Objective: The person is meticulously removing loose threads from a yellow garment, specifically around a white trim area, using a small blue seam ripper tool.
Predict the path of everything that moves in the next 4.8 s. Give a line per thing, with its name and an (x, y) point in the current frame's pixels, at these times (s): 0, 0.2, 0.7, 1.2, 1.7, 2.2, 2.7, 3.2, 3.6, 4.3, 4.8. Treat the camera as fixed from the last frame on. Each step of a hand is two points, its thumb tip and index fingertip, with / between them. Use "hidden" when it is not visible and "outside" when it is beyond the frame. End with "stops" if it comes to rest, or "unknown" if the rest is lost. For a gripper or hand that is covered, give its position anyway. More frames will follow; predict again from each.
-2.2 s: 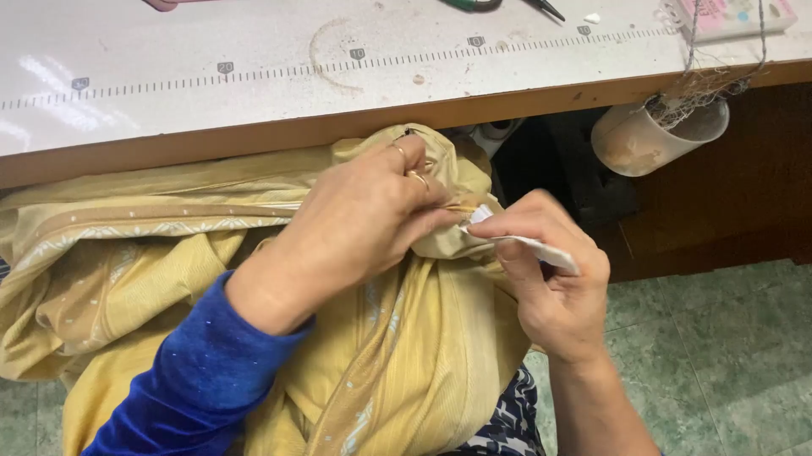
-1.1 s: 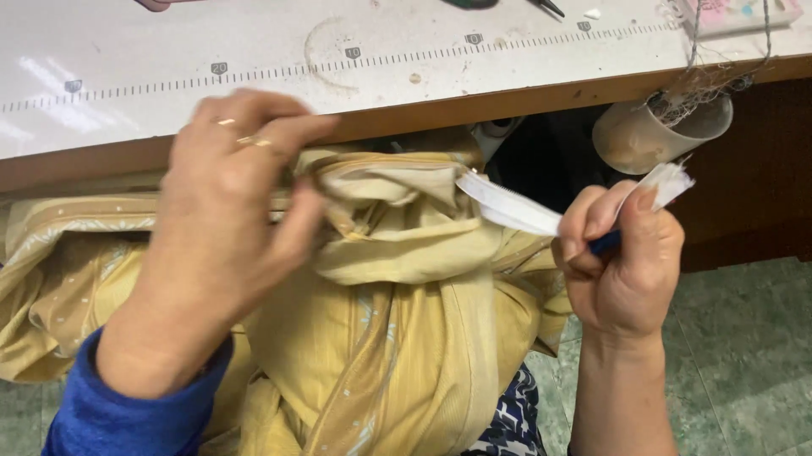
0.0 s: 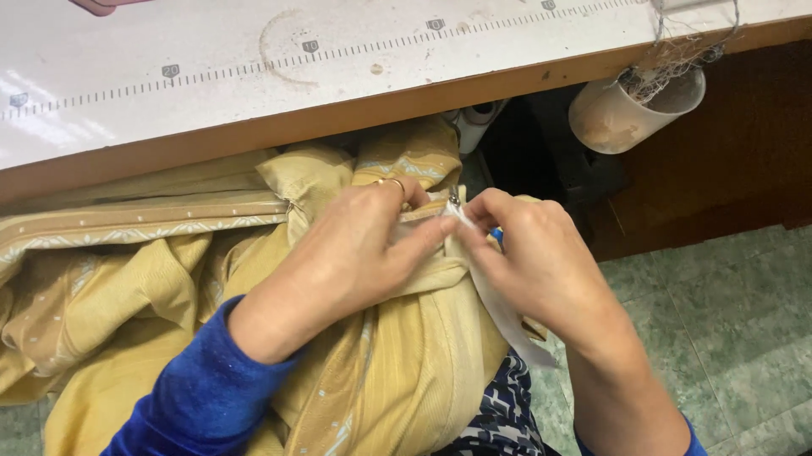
yellow patterned garment: (368, 329) (365, 324) (336, 285) (347, 293) (351, 298) (271, 271) (324, 300) (313, 328) (316, 297) (318, 356) (279, 287)
blue seam ripper: (496, 234) (488, 236) (583, 217) (494, 173) (506, 189) (504, 182) (507, 184) (480, 196) (602, 154) (452, 223) (583, 158)
white zipper tape: (482, 272) (453, 218) (498, 188) (517, 261) (529, 282) (470, 229) (295, 197) (334, 225) (375, 175) (189, 171) (265, 149)
left hand: (452, 222)/(426, 220) (431, 199)/(397, 222) (197, 93)/(203, 123) (329, 188)/(330, 198) (377, 164)/(401, 193) (517, 378)/(523, 257) (274, 236)/(253, 238) (377, 200)/(369, 168) (246, 223)/(261, 177) (386, 244)/(372, 248) (16, 101)/(13, 105)
right hand: (453, 225)/(469, 236) (446, 223)/(492, 253) (526, 198)/(574, 245) (443, 176)/(431, 139) (468, 187)/(465, 188) (439, 180)/(453, 160) (439, 214)/(450, 221) (403, 213)/(435, 233) (533, 170)/(556, 196) (401, 233)/(412, 239) (536, 165)/(527, 163)

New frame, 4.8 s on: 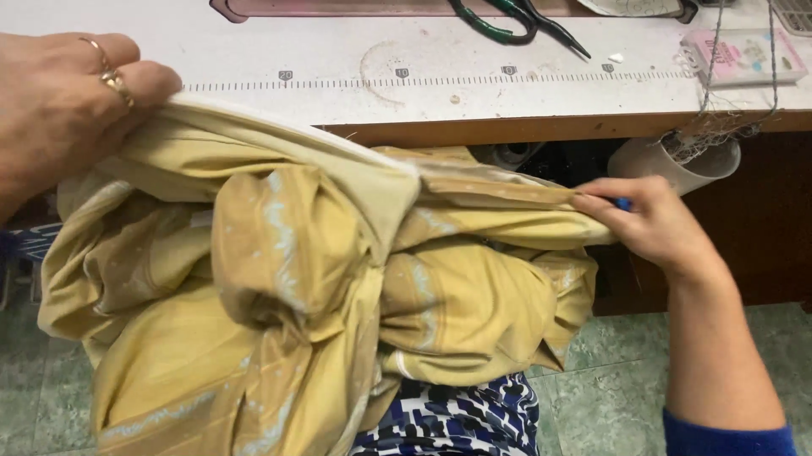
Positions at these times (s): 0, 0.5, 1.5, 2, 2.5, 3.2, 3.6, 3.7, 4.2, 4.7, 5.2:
yellow patterned garment: (324, 279) (320, 299) (262, 290) (211, 320) (226, 310) (195, 295) (276, 281) (277, 283) (351, 309) (283, 265) (330, 303)
blue seam ripper: (622, 204) (472, 225) (434, 217) (303, 188) (358, 172) (455, 144) (577, 231) (566, 267) (551, 321) (471, 216) (506, 205)
white zipper tape: (362, 152) (385, 190) (247, 272) (247, 272) (290, 285) (382, 286) (499, 205) (489, 229) (471, 268) (407, 208) (441, 166)
left hand: (163, 84)/(159, 87) (337, 173)/(362, 134) (495, 346)/(487, 342) unknown
right hand: (578, 204)/(568, 202) (428, 235)/(416, 218) (380, 244)/(369, 229) (249, 199)/(245, 202) (197, 187)/(188, 190) (388, 160)/(381, 109) (509, 231)/(511, 222) (487, 268)/(489, 260) (475, 324)/(470, 310) (412, 241)/(410, 240) (437, 216)/(449, 183)

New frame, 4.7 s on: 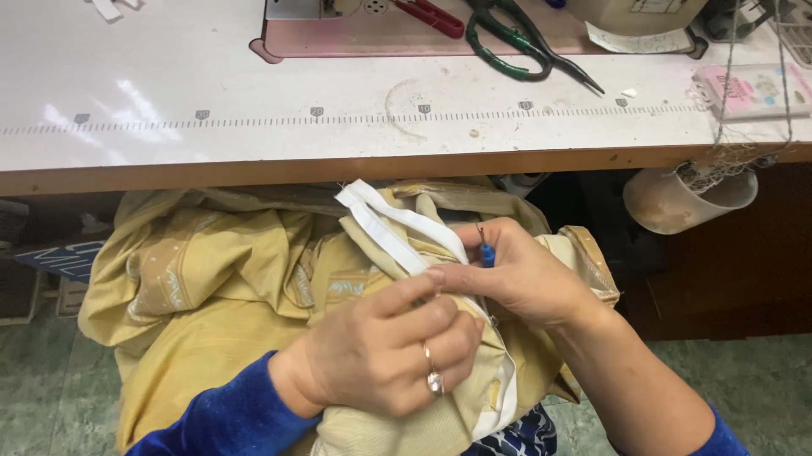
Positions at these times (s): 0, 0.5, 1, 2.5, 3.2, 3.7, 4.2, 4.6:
yellow patterned garment: (304, 298) (348, 335) (365, 321) (361, 316) (362, 344) (357, 311) (356, 317) (342, 317)
blue seam ripper: (486, 252) (520, 243) (552, 195) (598, 173) (519, 246) (628, 219) (596, 188) (497, 236)
white zipper tape: (425, 247) (458, 208) (500, 169) (489, 253) (464, 307) (462, 222) (449, 246) (440, 289)
left hand: (473, 336)/(474, 335) (428, 252)/(460, 200) (466, 225)/(458, 233) (396, 201)/(394, 191) (487, 247)/(450, 254) (299, 192)/(299, 210) (371, 189)/(359, 187) (328, 171)/(318, 172)
right hand: (428, 276)/(426, 274) (452, 251)/(464, 220) (471, 192)/(485, 222) (558, 148)/(565, 183) (476, 223)/(515, 259) (584, 192)/(630, 233) (531, 164)/(495, 170) (447, 250)/(473, 280)

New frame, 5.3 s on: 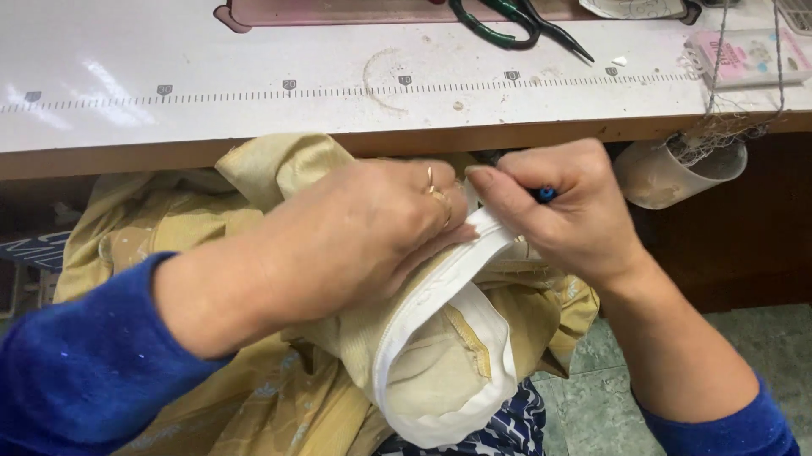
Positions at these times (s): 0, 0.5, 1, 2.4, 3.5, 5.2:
yellow patterned garment: (317, 342) (335, 280) (334, 289) (367, 288) (355, 226) (329, 284)
blue seam ripper: (544, 194) (581, 185) (502, 184) (566, 186) (567, 193) (570, 169)
white zipper tape: (457, 260) (461, 206) (477, 248) (495, 228) (503, 232) (485, 238)
left hand: (460, 240)/(429, 251) (225, 164)/(217, 196) (244, 130)/(254, 119) (321, 166)/(296, 159) (426, 274)/(435, 270) (160, 120)/(145, 125)
right hand: (481, 173)/(529, 222) (540, 185)/(558, 206) (448, 193)/(512, 201) (511, 177)/(497, 198) (507, 213)/(492, 220) (519, 164)/(523, 171)

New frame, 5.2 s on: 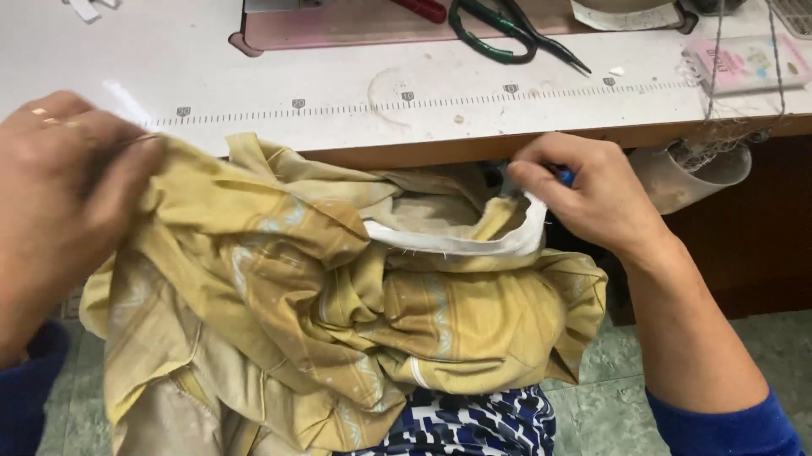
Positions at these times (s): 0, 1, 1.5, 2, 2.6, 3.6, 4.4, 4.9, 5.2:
yellow patterned garment: (330, 291) (299, 285) (273, 277) (292, 277) (310, 272) (257, 255) (309, 289) (306, 288) (265, 248)
blue seam ripper: (565, 176) (649, 154) (543, 160) (556, 202) (595, 183) (495, 221) (528, 184) (439, 202) (521, 158)
white zipper tape: (482, 244) (487, 174) (414, 170) (411, 180) (462, 227) (442, 229) (458, 220) (421, 205) (460, 215)
left hand: (170, 138)/(157, 143) (53, 173)/(51, 211) (496, 270)/(451, 261) (505, 249)/(455, 281) (334, 305)/(318, 333) (460, 253)/(404, 279) (300, 349)/(279, 379) (348, 370)/(307, 290) (154, 239)/(142, 183)
right hand: (514, 172)/(519, 179) (576, 176)/(592, 193) (481, 161)/(503, 195) (489, 198)/(510, 231) (555, 163)/(555, 197) (447, 254)/(439, 253) (480, 190)/(488, 207) (380, 235)/(409, 248) (449, 188)/(461, 223)

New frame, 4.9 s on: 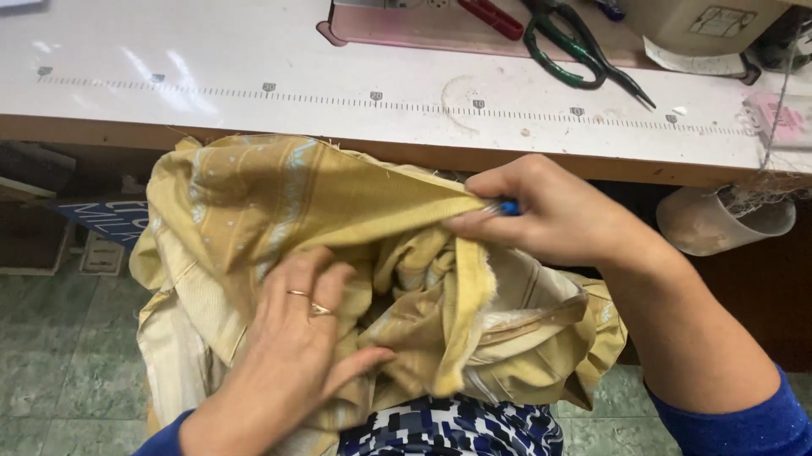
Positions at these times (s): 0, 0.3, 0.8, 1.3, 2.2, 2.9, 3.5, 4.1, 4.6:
yellow patterned garment: (362, 272) (343, 226) (306, 214) (375, 240) (314, 244) (309, 232) (353, 242) (374, 273) (390, 278)
blue seam ripper: (507, 208) (632, 172) (607, 94) (565, 219) (510, 264) (528, 216) (570, 191) (566, 218) (569, 201)
white zipper tape: (488, 209) (559, 217) (525, 120) (480, 220) (447, 230) (453, 221) (473, 215) (469, 226) (478, 244)
left hand: (383, 359)/(359, 275) (222, 205)/(225, 150) (462, 285)/(425, 209) (200, 126)/(187, 91) (488, 266)/(428, 255) (429, 252)/(409, 259) (378, 249)/(356, 286) (480, 180)/(489, 176) (488, 213)/(465, 210)
right hand: (445, 231)/(469, 248) (556, 191)/(556, 225) (535, 88)/(490, 99) (500, 210)/(482, 221) (465, 248)/(447, 246) (481, 193)/(498, 236) (514, 169)/(545, 229) (536, 188)/(561, 230) (533, 161)/(572, 218)

